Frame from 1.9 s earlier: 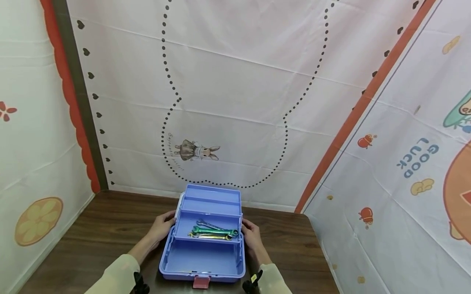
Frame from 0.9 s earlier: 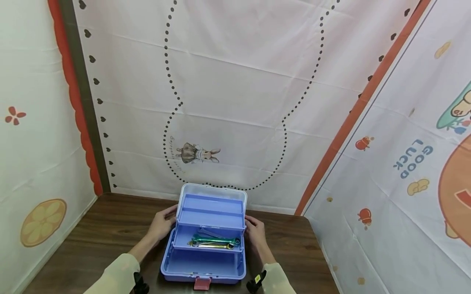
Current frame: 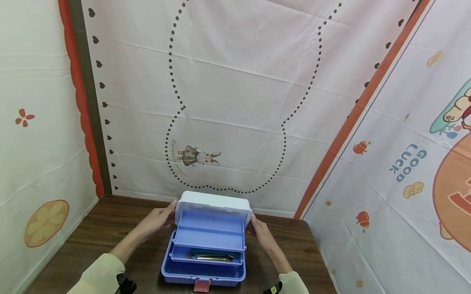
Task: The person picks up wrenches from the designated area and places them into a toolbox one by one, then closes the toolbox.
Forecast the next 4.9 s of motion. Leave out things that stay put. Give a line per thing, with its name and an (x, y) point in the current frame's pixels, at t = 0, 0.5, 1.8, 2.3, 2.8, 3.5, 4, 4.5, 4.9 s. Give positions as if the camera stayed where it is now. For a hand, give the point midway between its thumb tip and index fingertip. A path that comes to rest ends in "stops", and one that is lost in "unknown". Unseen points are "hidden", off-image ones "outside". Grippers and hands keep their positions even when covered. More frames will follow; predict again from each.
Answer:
blue toolbox with white lid and pink handle: (208, 242) (208, 246) (207, 253) (207, 253) (206, 253) (212, 232) (214, 227) stops
left hand: (172, 208) (173, 220) (171, 252) (171, 253) (172, 252) (181, 231) (182, 227) (183, 225) unknown
right hand: (246, 219) (244, 228) (235, 257) (234, 258) (236, 259) (238, 238) (238, 235) stops

